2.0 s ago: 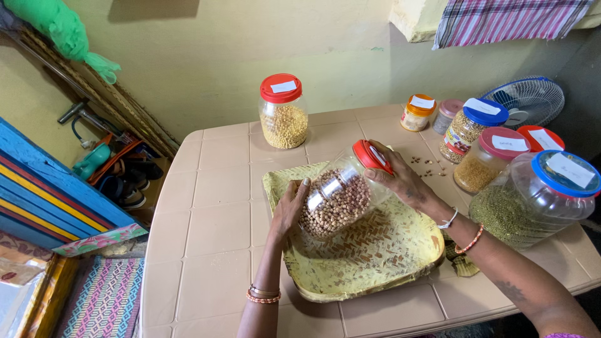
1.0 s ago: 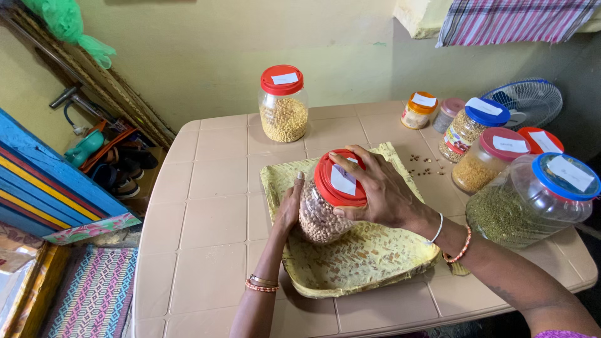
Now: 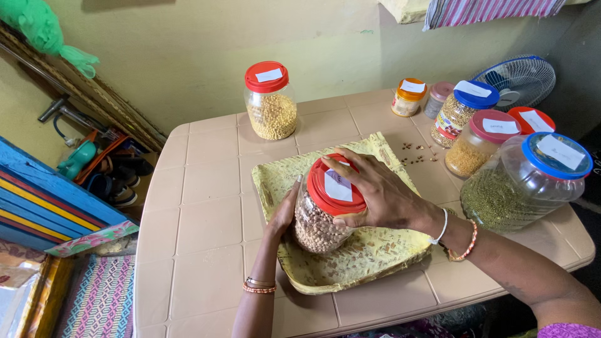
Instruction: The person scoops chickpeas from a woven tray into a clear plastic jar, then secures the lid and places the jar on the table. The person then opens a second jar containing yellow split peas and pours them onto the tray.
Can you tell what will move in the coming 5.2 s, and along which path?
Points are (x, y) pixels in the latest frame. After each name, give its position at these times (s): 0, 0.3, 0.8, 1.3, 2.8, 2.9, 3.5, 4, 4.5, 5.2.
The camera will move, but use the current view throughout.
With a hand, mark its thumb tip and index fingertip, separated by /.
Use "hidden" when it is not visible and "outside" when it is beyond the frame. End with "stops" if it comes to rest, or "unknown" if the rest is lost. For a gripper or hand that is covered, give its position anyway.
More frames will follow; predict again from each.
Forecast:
clear chickpea jar with red lid: (328, 207) (328, 205) (334, 203) (330, 196) (321, 94) (320, 93) (318, 94) stops
left hand: (296, 183)/(301, 177) (299, 183)/(301, 180) (302, 180)/(299, 184) (290, 182)/(287, 172) (295, 197)/(286, 182) stops
right hand: (336, 230)/(326, 157) (328, 217)/(335, 151) (339, 211)/(350, 147) (328, 181)/(330, 119) (314, 84)/(312, 42) (314, 85)/(312, 40) (310, 86)/(313, 36) (310, 79)/(307, 34) (304, 80)/(307, 39) (303, 79)/(297, 61)

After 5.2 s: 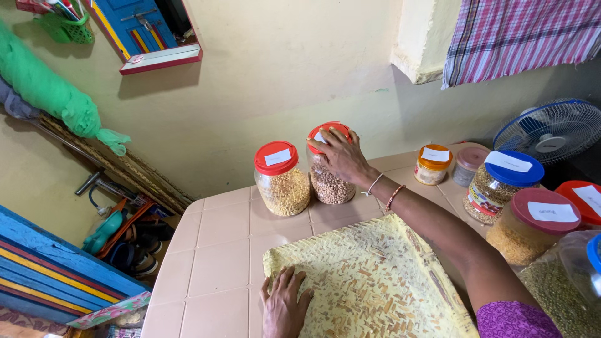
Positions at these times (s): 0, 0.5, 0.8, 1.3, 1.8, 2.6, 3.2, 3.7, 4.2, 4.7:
round dark pink lid: (547, 210) (547, 210) (547, 210) (547, 210) (547, 210) (547, 210) (547, 210) (547, 210) (547, 210) (535, 223)
left hand: (310, 292)/(301, 271) (309, 292)/(300, 272) (309, 293)/(300, 273) (309, 292)/(300, 272) (308, 289)/(300, 269) (305, 286)/(297, 266) (353, 289)/(351, 262) (498, 281)/(507, 250) (540, 247)/(570, 200) (522, 256)/(550, 204)
right hand: (317, 159)/(310, 141) (331, 160)/(319, 146) (330, 156)/(320, 144) (338, 124)/(330, 119) (329, 131)/(327, 123) (492, 313)/(483, 295) (476, 318)/(471, 298) (479, 332)/(471, 312) outside/(456, 313) outside/(466, 314)

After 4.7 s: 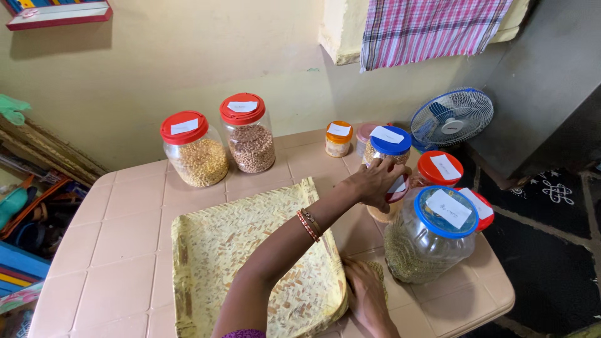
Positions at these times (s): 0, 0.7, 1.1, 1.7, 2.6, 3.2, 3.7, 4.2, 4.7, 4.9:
small clear split pea jar: (385, 202) (349, 257) (343, 272) (335, 252) (368, 255) (366, 262) (368, 261) (372, 263) (396, 294) (398, 291)
round dark pink lid: (394, 186) (322, 256) (305, 286) (280, 246) (129, 314) stops
left hand: (385, 214)/(407, 171) (313, 282)/(343, 234) (301, 314)/(331, 272) (303, 272)/(292, 210) (114, 301)/(96, 294) (278, 289)/(273, 249) (261, 273)/(243, 230) (259, 286)/(288, 278) (252, 286)/(259, 286) (263, 284)/(263, 286)
right hand: (346, 283)/(342, 263) (379, 245)/(355, 229) (387, 260)/(344, 233) (369, 257)/(364, 227) (404, 264)/(387, 243) (402, 270)/(386, 249) (404, 269)/(384, 250) (408, 270)/(387, 250) (424, 301)/(394, 272) (424, 303)/(393, 271)

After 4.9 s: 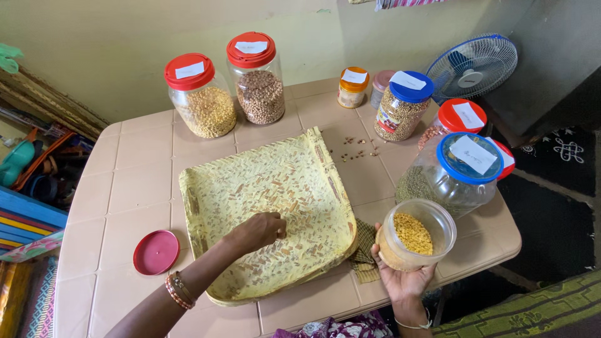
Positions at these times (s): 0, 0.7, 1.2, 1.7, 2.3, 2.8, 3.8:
small clear split pea jar: (413, 238) (412, 236) (403, 234) (387, 221) (358, 209) (332, 205) (329, 209)
left hand: (280, 233)/(280, 234) (349, 154)/(357, 152) (306, 175)/(308, 171) (192, 290)/(188, 281) (205, 275)/(201, 261) (206, 270)/(202, 259) (203, 269)/(200, 258)
right hand: (439, 249)/(409, 220) (442, 243)/(411, 217) (433, 241)/(407, 217) (428, 224)/(419, 199) (382, 209)/(392, 178) (347, 211)/(361, 167) (321, 229)/(327, 178)

